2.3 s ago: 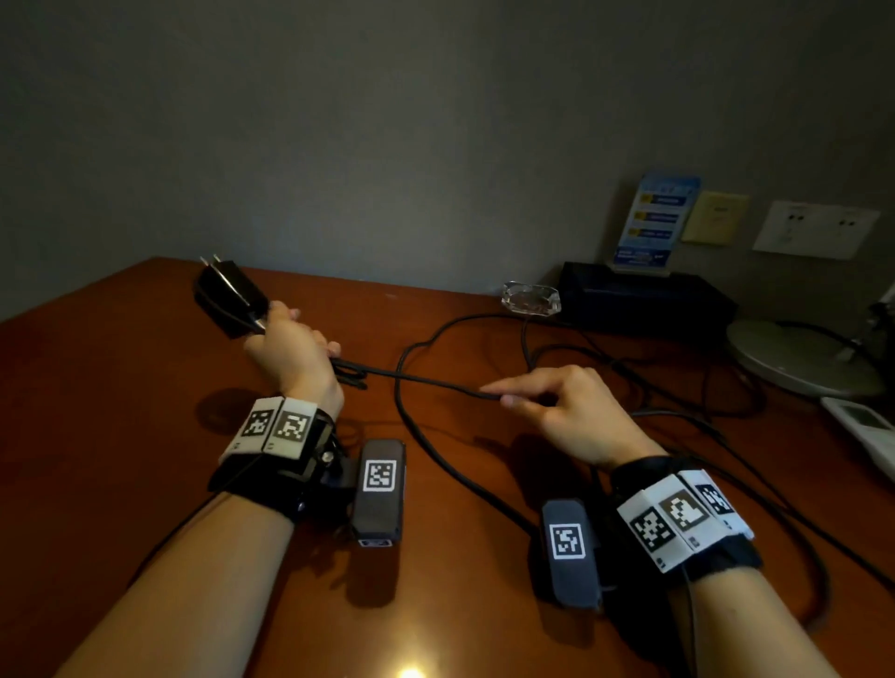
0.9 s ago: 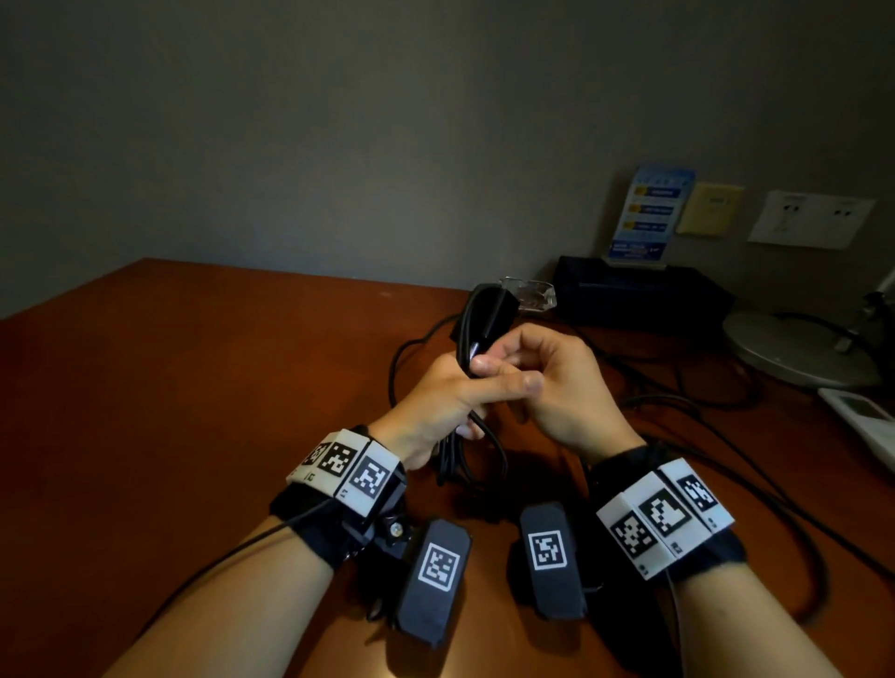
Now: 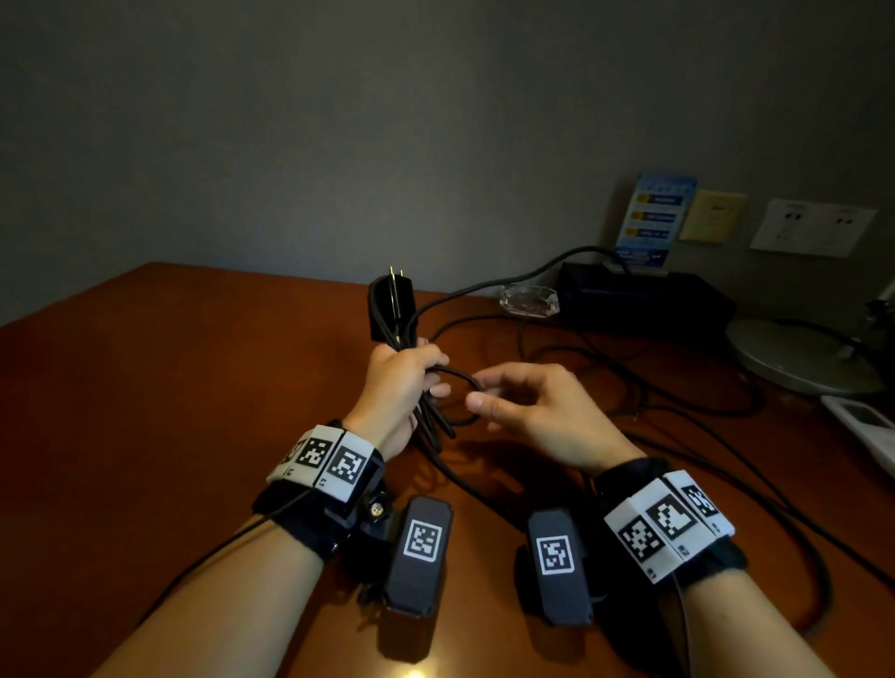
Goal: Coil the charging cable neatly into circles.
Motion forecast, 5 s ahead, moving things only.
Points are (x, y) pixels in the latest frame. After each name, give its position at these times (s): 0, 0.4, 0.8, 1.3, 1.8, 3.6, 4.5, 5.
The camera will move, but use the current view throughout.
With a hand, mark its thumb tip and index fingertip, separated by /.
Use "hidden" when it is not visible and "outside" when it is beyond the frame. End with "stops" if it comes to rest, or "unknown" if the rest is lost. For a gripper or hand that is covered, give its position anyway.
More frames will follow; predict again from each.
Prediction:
black charging cable with plug adapter: (401, 333) (383, 336) (393, 333) (351, 324) (350, 320) (443, 362) (444, 361) (477, 404)
left hand: (443, 363)/(420, 355) (428, 329)/(424, 339) (418, 318)/(423, 344) (382, 304)/(388, 333) (383, 298)/(389, 323) (460, 395)/(451, 406) (485, 373)/(436, 406) (517, 442)/(488, 448)
right hand: (465, 403)/(466, 386) (466, 433)/(475, 421) (476, 436)/(461, 443) (459, 361)/(439, 396) (466, 348)/(423, 438) (490, 312)/(420, 329) (550, 335)/(537, 348) (522, 334)/(519, 366)

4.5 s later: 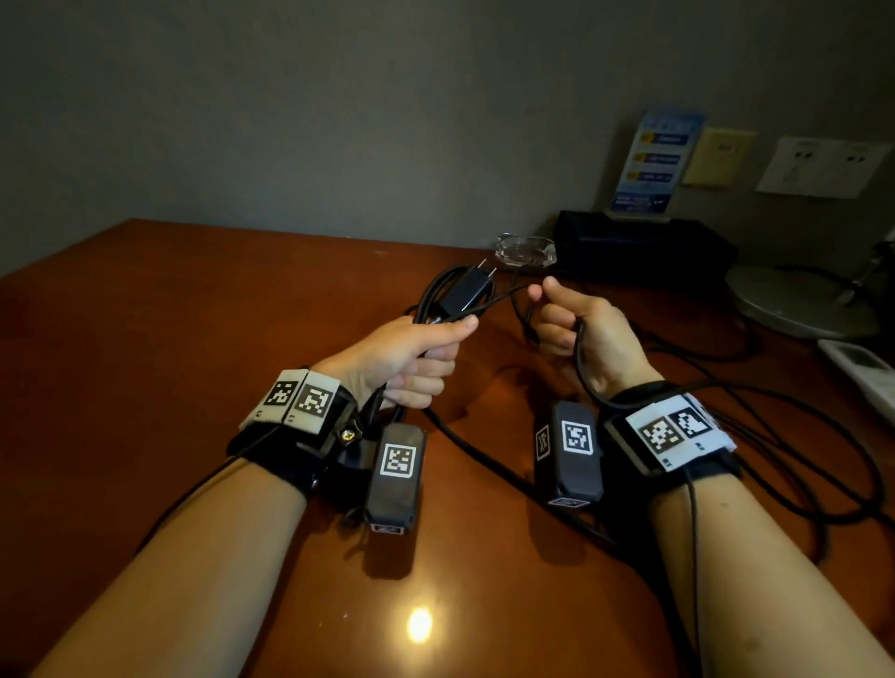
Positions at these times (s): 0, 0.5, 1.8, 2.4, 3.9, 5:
black charging cable with plug adapter: (438, 309) (472, 352) (439, 307) (414, 285) (290, 286) (457, 306)
left hand: (479, 319)/(430, 354) (513, 388)/(484, 395) (432, 273)/(459, 318) (440, 268)/(443, 320) (309, 262)/(339, 289) (506, 362)/(518, 330)
right hand: (546, 281)/(533, 294) (518, 280)/(515, 312) (446, 383)/(434, 379) (442, 352)/(441, 379) (478, 359)/(454, 324) (462, 325)/(463, 326)

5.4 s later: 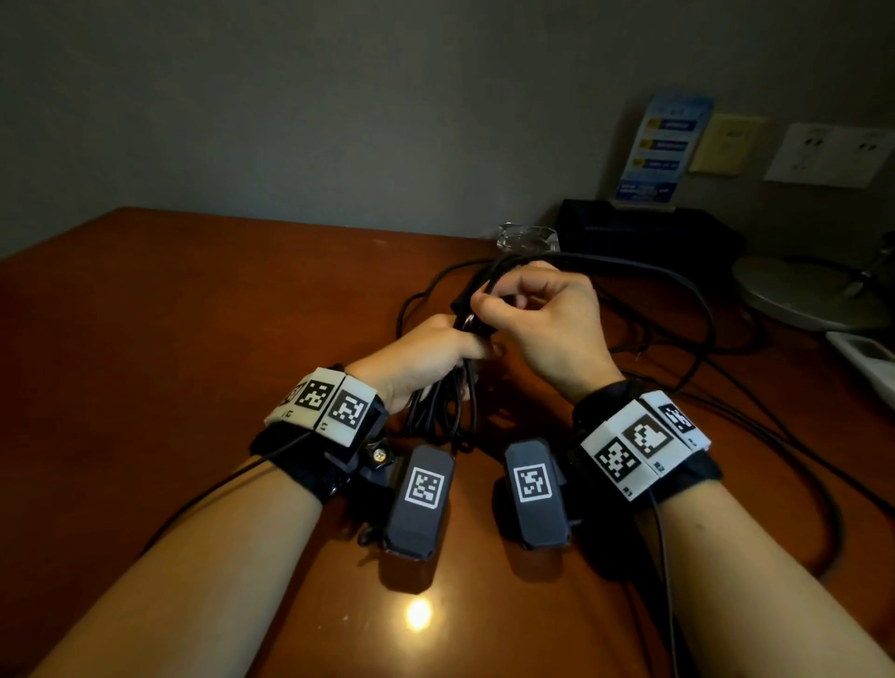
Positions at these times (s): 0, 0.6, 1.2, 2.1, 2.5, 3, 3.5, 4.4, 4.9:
black charging cable with plug adapter: (467, 308) (445, 295) (448, 299) (434, 287) (438, 288) (335, 262) (300, 271) (367, 268) (349, 274)
left hand: (500, 353)/(508, 355) (485, 301)/(469, 339) (438, 259)/(455, 328) (462, 302)/(476, 314) (471, 305)/(492, 304) (370, 266)/(383, 269) (349, 283)/(347, 271) (399, 259)/(400, 267) (381, 249)/(390, 278)
right hand: (476, 297)/(490, 311) (579, 236)/(566, 282) (576, 283)/(559, 281) (476, 316)/(475, 346) (468, 324)/(464, 350) (467, 334)/(494, 377) (485, 376)/(468, 378) (448, 343)/(444, 325) (428, 386)/(422, 378)

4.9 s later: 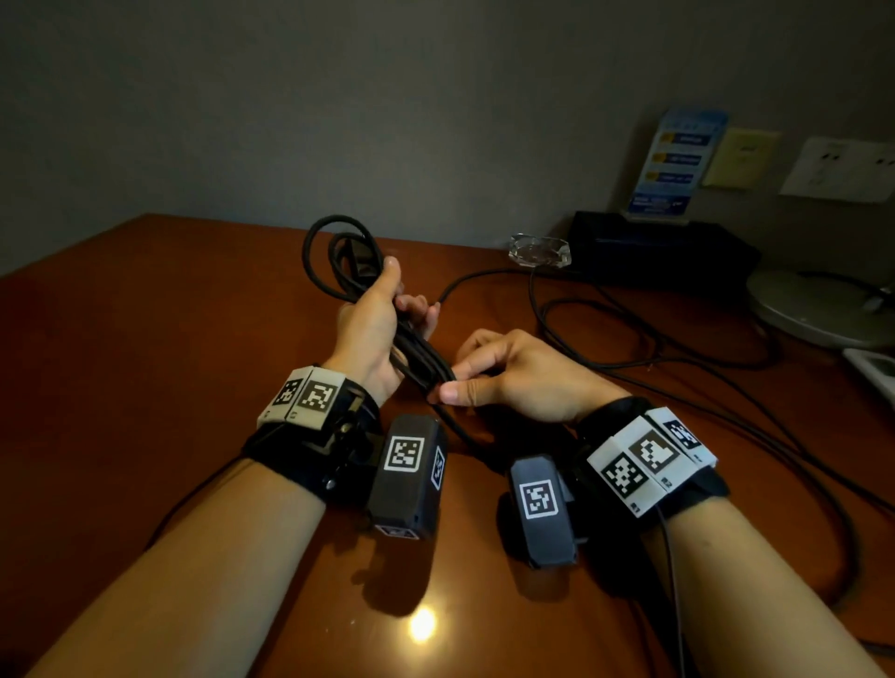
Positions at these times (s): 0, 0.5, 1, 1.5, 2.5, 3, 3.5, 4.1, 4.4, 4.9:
black charging cable with plug adapter: (364, 282) (285, 283) (258, 265) (398, 267) (433, 294) (410, 288) (487, 338) (454, 302) (434, 282) (445, 299)
left hand: (395, 258)/(402, 287) (311, 258)/(326, 283) (280, 236)/(288, 263) (451, 260)/(440, 286) (450, 315)/(458, 321) (451, 300)/(444, 322) (531, 392)/(469, 379) (503, 335)/(456, 351) (479, 285)/(506, 305) (495, 317)/(480, 342)
right hand: (438, 394)/(432, 386) (490, 369)/(478, 362) (513, 332)/(512, 325) (488, 345)/(483, 341) (492, 321)/(496, 314) (556, 307)/(552, 319) (581, 262)/(570, 272) (554, 286)/(541, 304) (500, 321)/(477, 313) (485, 340)/(470, 358)

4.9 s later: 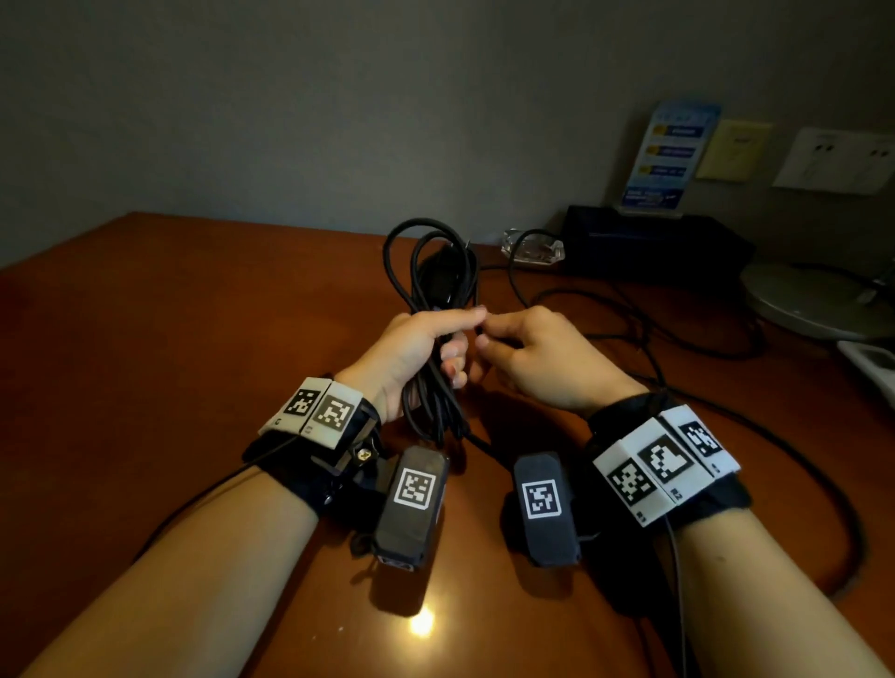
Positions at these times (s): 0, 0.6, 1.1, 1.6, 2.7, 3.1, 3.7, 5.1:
black charging cable with plug adapter: (435, 295) (428, 290) (318, 286) (316, 294) (352, 256) (441, 290) (456, 300) (455, 315)
left hand: (486, 313)/(471, 339) (471, 296)/(486, 314) (367, 279)/(374, 281) (360, 267)/(370, 283) (402, 219)/(389, 289) (484, 286)/(453, 345) (509, 314)/(493, 355) (499, 365)/(456, 371)
right hand: (477, 337)/(462, 355) (469, 354)/(442, 300) (463, 354)/(446, 328) (445, 397)/(420, 376) (489, 332)/(469, 339) (487, 294)/(477, 306) (476, 302)/(472, 339) (545, 283)/(531, 319)

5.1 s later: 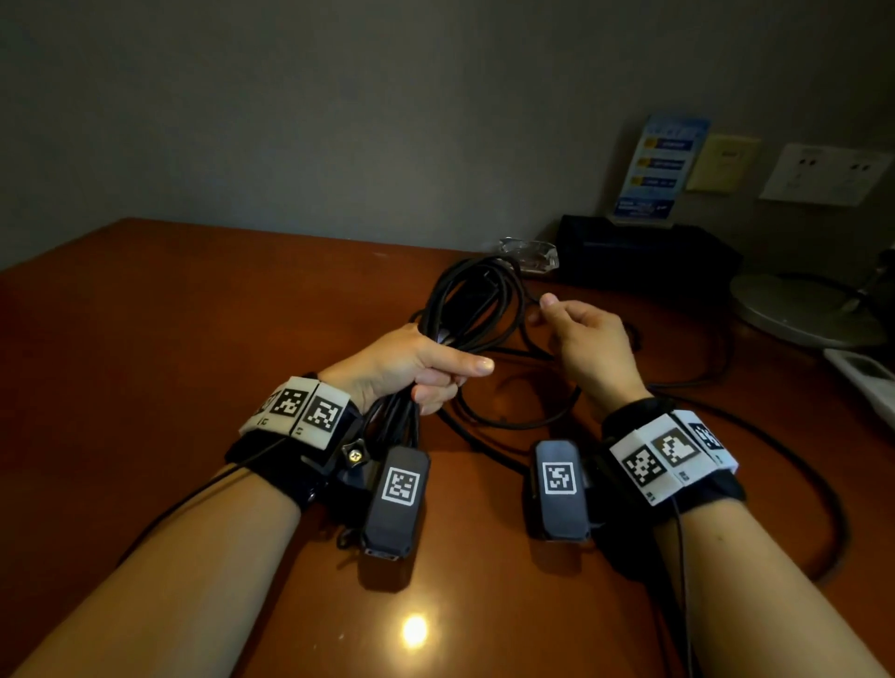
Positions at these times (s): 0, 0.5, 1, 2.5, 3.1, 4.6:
black charging cable with plug adapter: (453, 323) (437, 305) (442, 304) (238, 282) (248, 276) (340, 264)
left hand: (497, 373)/(456, 379) (488, 324)/(472, 352) (493, 340)/(482, 341) (274, 260)/(295, 282) (284, 254)/(309, 279) (385, 233)/(382, 285)
right hand: (541, 292)/(528, 327) (488, 310)/(479, 350) (472, 335)/(468, 367) (488, 343)/(482, 343) (583, 308)/(591, 277) (506, 308)/(503, 258)

